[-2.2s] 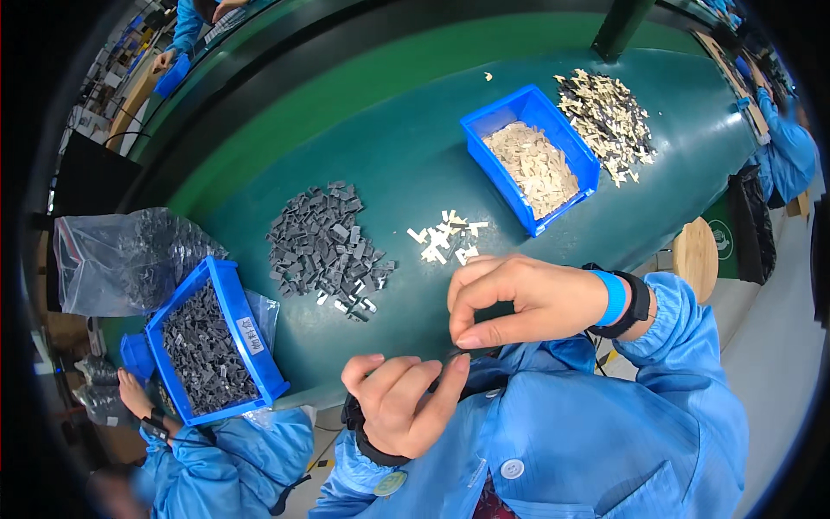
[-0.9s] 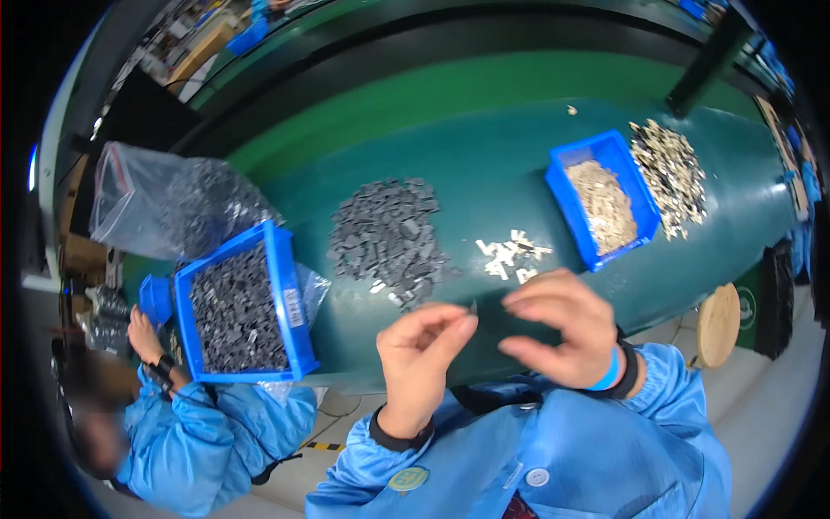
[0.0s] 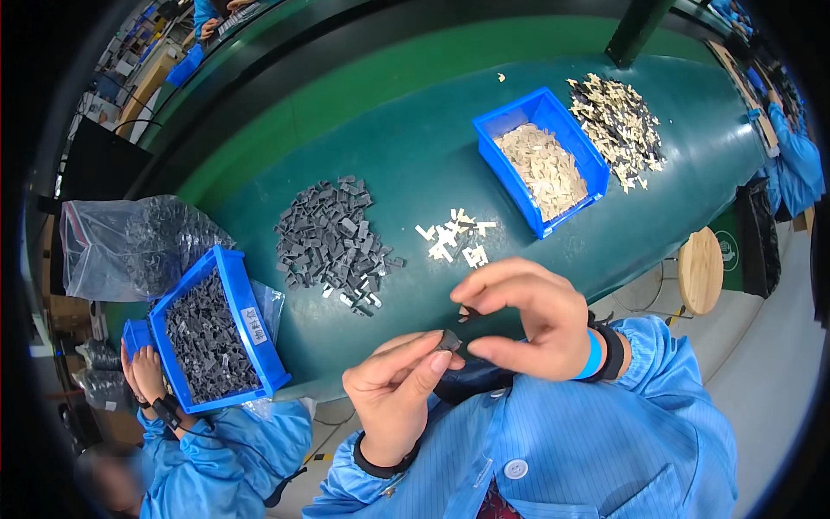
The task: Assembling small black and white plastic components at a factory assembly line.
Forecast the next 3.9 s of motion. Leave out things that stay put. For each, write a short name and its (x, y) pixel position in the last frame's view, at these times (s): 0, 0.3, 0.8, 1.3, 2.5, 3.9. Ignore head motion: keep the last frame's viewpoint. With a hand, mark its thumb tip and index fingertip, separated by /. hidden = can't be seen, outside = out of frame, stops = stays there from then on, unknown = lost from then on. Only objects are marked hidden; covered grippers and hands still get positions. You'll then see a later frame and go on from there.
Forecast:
black T-shaped adhesive film: (467, 313) (447, 322) (447, 321) (447, 323) hidden hidden
left hand: (444, 364)/(437, 331) (444, 353)/(437, 325) (444, 351)/(439, 325) (445, 351)/(440, 328) (454, 354)/(444, 316) (291, 355)/(270, 330)
right hand: (469, 346)/(471, 317) (465, 332)/(460, 325) (463, 329)/(458, 326) (461, 333)/(462, 329) (456, 347)/(466, 344) (495, 291)/(488, 274)

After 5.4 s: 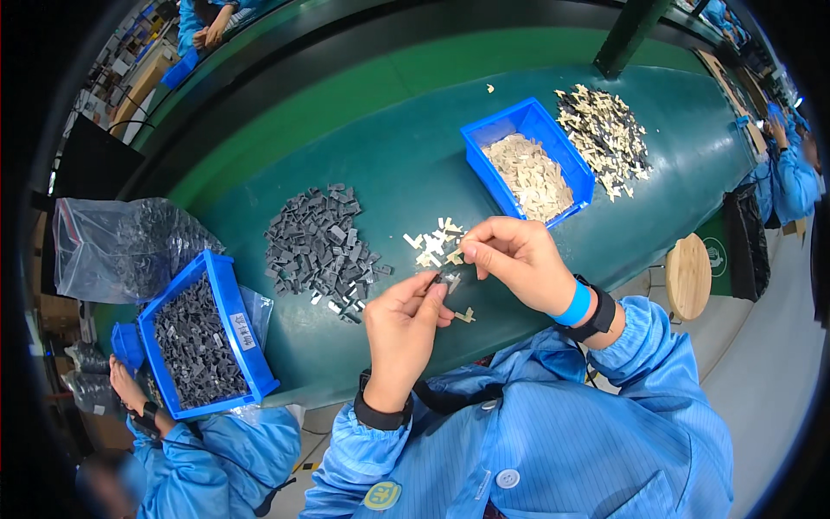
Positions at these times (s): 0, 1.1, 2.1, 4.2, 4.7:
black T-shaped adhesive film: (454, 256) hidden hidden (432, 321) (406, 320)
left hand: (443, 284)/(440, 273) (451, 323)/(450, 313) (435, 333)/(438, 323) (420, 331)/(424, 316) (400, 330)/(395, 321)
right hand: (467, 250)/(465, 253) (458, 321)/(457, 306) (460, 332)/(453, 319) (449, 324)/(436, 321) (564, 158)/(564, 157)

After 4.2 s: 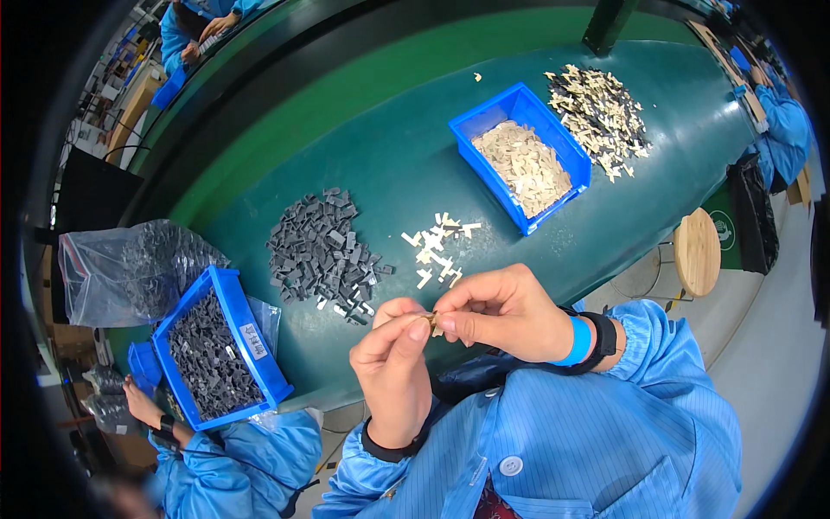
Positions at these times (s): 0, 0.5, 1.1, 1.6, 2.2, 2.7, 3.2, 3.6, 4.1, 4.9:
black T-shaped adhesive film: (432, 319) (405, 320) (456, 356) (441, 285) (445, 278) (439, 312) (434, 316) (434, 316) (433, 317) hidden
small dark gray plastic cover: hidden hidden hidden hidden (350, 291) (421, 333) (425, 331) (428, 331) (428, 333) (438, 343)
left hand: (420, 330)/(423, 315) (400, 331)/(394, 322) (451, 371)/(454, 368) (375, 323)/(348, 308) (370, 294)/(363, 281) (418, 340)/(417, 310) (436, 346)/(421, 315) (439, 345)/(425, 315) (435, 346)/(422, 317) (441, 357)/(436, 317)
right hand: (448, 321)/(435, 319) (555, 143)/(555, 142) (459, 347)/(462, 348) (450, 285)/(453, 286) (460, 279)/(461, 277) (451, 328)/(448, 317) (447, 329)/(448, 322) (445, 329)/(448, 324) (440, 333)/(448, 313) (446, 346)/(454, 343)

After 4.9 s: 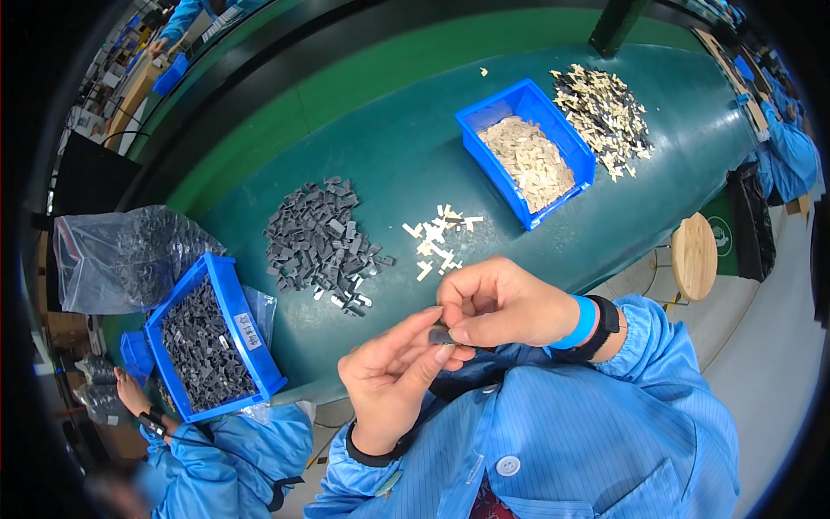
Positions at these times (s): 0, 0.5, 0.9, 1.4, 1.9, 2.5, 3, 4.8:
small dark gray plastic cover: (441, 336) (446, 337) (431, 317) (432, 317) (431, 312) (432, 327) hidden hidden
left hand: (444, 351)/(439, 309) (438, 347)/(440, 310) (419, 331)/(427, 306) (409, 333)/(424, 313) (411, 329)/(423, 304) (431, 340)/(421, 312) (233, 373)/(221, 357) (457, 334)/(392, 267)
right hand: (450, 339)/(458, 336) (446, 319)/(456, 338) (440, 313)/(441, 322) (440, 330)/(448, 319) (445, 313)/(440, 303) (452, 315)/(434, 313) (499, 293)/(491, 281) (461, 330)/(462, 318)

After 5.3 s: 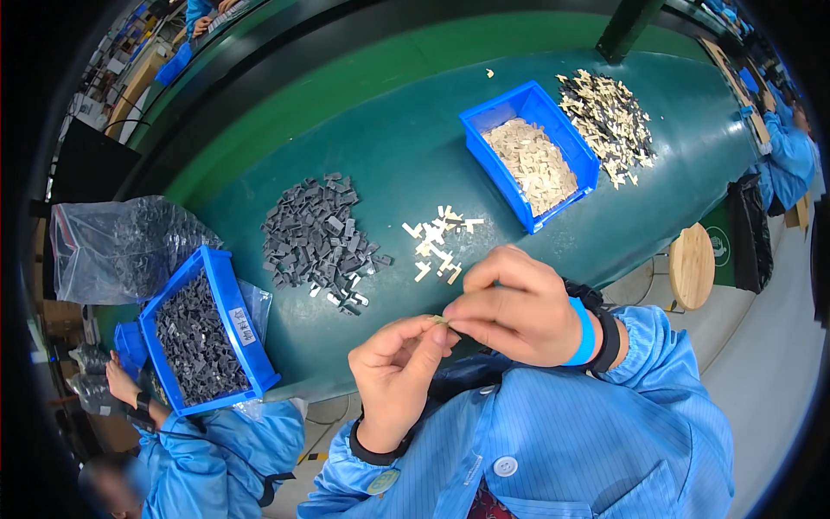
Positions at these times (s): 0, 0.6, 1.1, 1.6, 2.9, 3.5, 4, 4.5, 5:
black T-shaped adhesive film with cream backing: (442, 320) (448, 330) (426, 317) hidden (394, 328) (452, 361) (457, 281) (498, 257) (479, 237)
left hand: (440, 331)/(443, 320) (445, 338)/(447, 333) (425, 327)/(435, 320) (436, 324)/(434, 309) (394, 339)/(382, 333) (437, 380)/(447, 373) (360, 341)/(340, 329) (383, 303)/(376, 290) (381, 296)/(377, 289)
right hand: (461, 323)/(461, 310) (463, 323)/(461, 313) (450, 320)/(438, 313) (460, 309)/(456, 304) (558, 154)/(561, 148) (450, 361)/(451, 354) (462, 282)/(462, 281) (489, 269)/(497, 270) (467, 257)/(475, 256)

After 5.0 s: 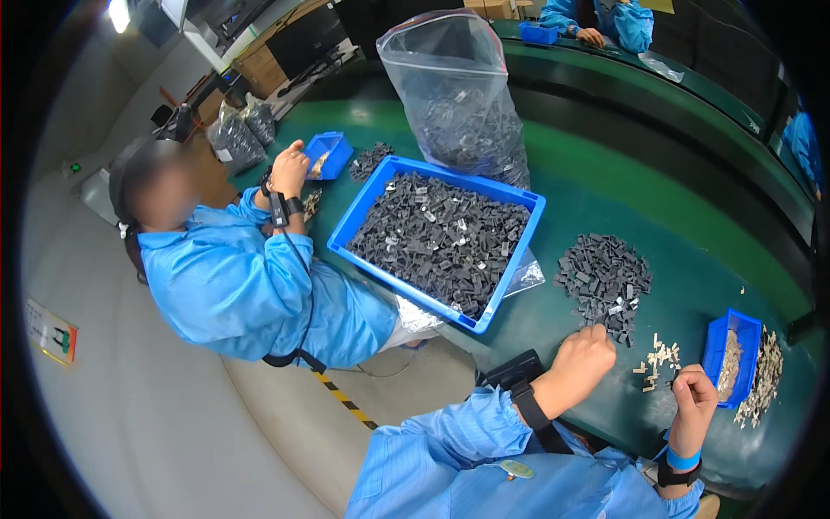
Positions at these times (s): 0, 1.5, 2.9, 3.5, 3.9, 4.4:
black T-shaped adhesive film with cream backing: (676, 378) (653, 392) (641, 391) stops
left hand: (591, 355)/(593, 349) (612, 394)/(626, 384) (622, 411)/(635, 391) stops
right hand: (674, 382)/(675, 386) (651, 407)/(656, 391) (641, 404)/(645, 402) (645, 401)/(647, 402) (642, 403)/(647, 402) (638, 398)/(646, 399)

